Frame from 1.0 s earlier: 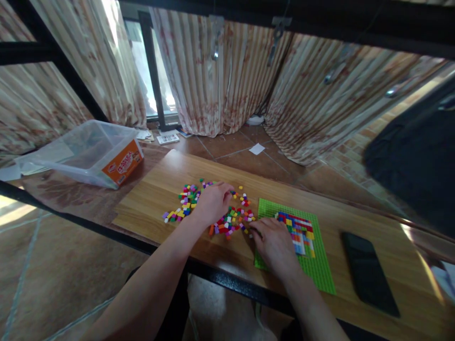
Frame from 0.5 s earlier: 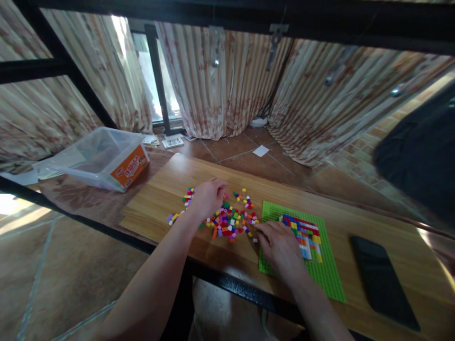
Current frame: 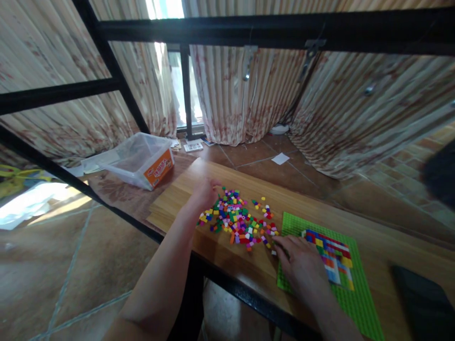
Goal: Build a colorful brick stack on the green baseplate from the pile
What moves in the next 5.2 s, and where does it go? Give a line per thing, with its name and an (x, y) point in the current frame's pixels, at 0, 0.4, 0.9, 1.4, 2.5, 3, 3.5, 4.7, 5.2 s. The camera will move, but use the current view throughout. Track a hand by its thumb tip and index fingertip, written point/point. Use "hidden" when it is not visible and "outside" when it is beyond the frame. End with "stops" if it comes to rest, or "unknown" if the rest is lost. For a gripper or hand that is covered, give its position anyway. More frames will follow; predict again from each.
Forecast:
left hand: (214, 191)/(221, 186) (205, 196)/(208, 195) (196, 202)/(191, 216) (209, 210)/(210, 216) (236, 202)/(241, 204) (270, 231)/(278, 223) (269, 226)/(275, 228) (238, 215)/(245, 217) (231, 212)/(244, 214)
right hand: (276, 246)/(271, 240) (274, 244)/(267, 238) (270, 248)/(268, 236) (261, 243)/(261, 234) (270, 236)/(266, 230) (278, 233)/(270, 227) (292, 232)/(284, 226) (269, 234)/(265, 232) (252, 238)/(247, 225)

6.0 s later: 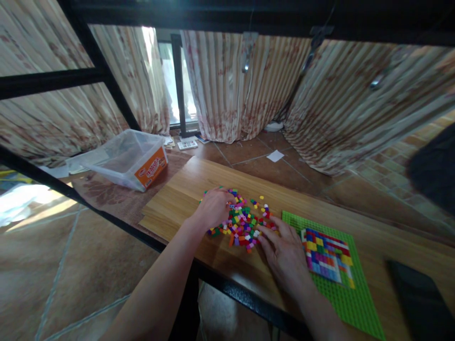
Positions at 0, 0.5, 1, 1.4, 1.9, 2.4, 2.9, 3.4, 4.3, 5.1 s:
small pink brick: hidden hidden hidden hidden (275, 231) (266, 222) (277, 228) (350, 246) (330, 247) hidden
left hand: (226, 207)/(236, 208) (239, 204)/(238, 207) (241, 205)/(238, 207) (242, 207)/(243, 208) (274, 234)/(276, 231) (263, 222)/(263, 225) (275, 230)/(278, 232) (279, 227)/(279, 232) (277, 226)/(277, 232) (202, 194)/(203, 195)
right hand: (260, 236)/(257, 227) (261, 238)/(258, 229) (265, 238)/(261, 230) (267, 237)/(263, 228) (277, 232)/(271, 229) (268, 236)/(260, 231) (284, 233)/(274, 228) (358, 251)/(350, 246) (331, 249)/(331, 247) unknown

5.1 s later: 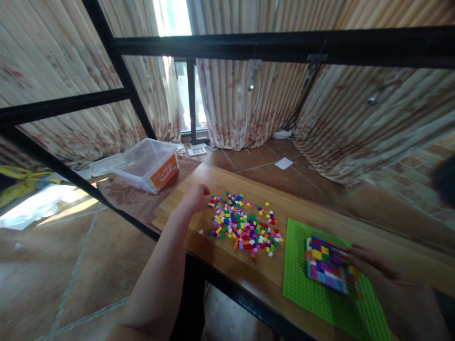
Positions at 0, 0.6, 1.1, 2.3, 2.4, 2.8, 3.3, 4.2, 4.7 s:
pile of loose colorful bricks: (243, 224) (243, 224) (243, 224) (239, 224) (239, 225) (240, 232) (239, 227) (234, 225) (232, 222)
left hand: (210, 198)/(211, 199) (210, 206)/(214, 209) (213, 207)/(221, 211) (242, 194)/(245, 192) (243, 194)/(246, 193) (246, 196)/(252, 197) (216, 185)/(221, 186) (211, 184)/(222, 186) (219, 181)/(228, 186)

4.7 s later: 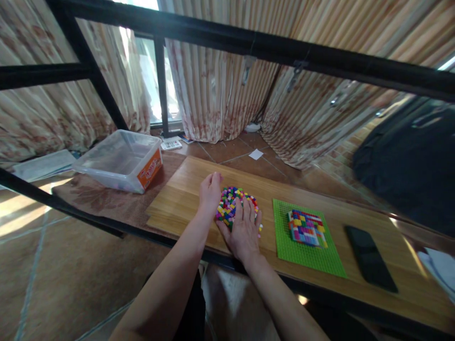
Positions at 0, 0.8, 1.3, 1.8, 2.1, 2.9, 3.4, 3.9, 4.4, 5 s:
pile of loose colorful bricks: (237, 207) (257, 205) stops
left hand: (217, 173)/(224, 177) (248, 183)/(251, 181) (255, 189)/(258, 189) (290, 224)/(293, 227) (296, 223)/(296, 224) (300, 227)/(298, 226) (289, 220)/(291, 221) stops
right hand: (222, 220)/(237, 200) (262, 237)/(258, 231) (261, 233)/(257, 233) (289, 226)/(285, 223) (295, 224)/(290, 222) (317, 225)/(311, 223) (328, 226)/(321, 225) (321, 223)/(318, 225) (321, 223)/(316, 225) (317, 222)/(321, 223)

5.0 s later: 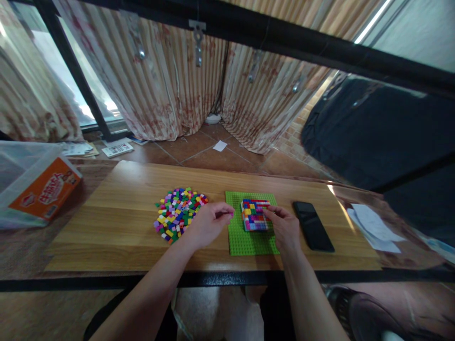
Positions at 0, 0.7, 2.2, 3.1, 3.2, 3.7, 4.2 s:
left hand: (232, 217)/(236, 216) (200, 189)/(202, 185) (209, 204)/(213, 203) (228, 213)/(232, 215) (228, 213)/(232, 215) (218, 214)/(221, 217) (216, 214)/(219, 218)
right hand: (263, 210)/(268, 209) (254, 218)/(252, 216) (219, 226)/(216, 227) (236, 216)/(232, 216) (236, 215)/(233, 216) (267, 212)/(265, 208) (271, 211)/(267, 210)

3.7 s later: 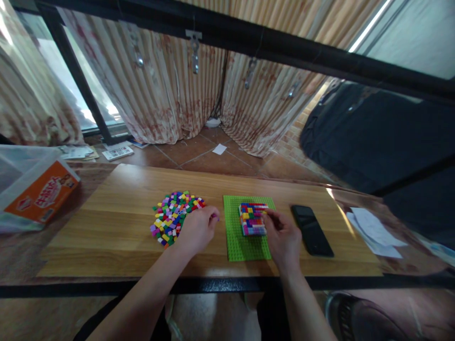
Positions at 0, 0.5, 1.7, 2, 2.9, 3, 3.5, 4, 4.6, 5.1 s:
small pink brick: hidden hidden hidden hidden hidden hidden (218, 214) (223, 219) (259, 218) (256, 217)
left hand: (216, 218)/(219, 221) (214, 218)/(217, 222) (213, 217)/(216, 221) (213, 216)/(216, 220) (213, 216)/(217, 220) (215, 216)/(219, 219) (218, 216)/(225, 212) (224, 225)/(230, 216) (220, 221)/(227, 218) (219, 221)/(225, 220)
right hand: (264, 216)/(263, 212) (269, 216)/(265, 214) (265, 214)/(261, 212) (274, 213)/(271, 209) (268, 212)/(266, 210) (269, 211)/(269, 209) (249, 216)/(245, 211) (228, 226)/(222, 221) (260, 220)/(258, 218) (258, 218)/(256, 217)

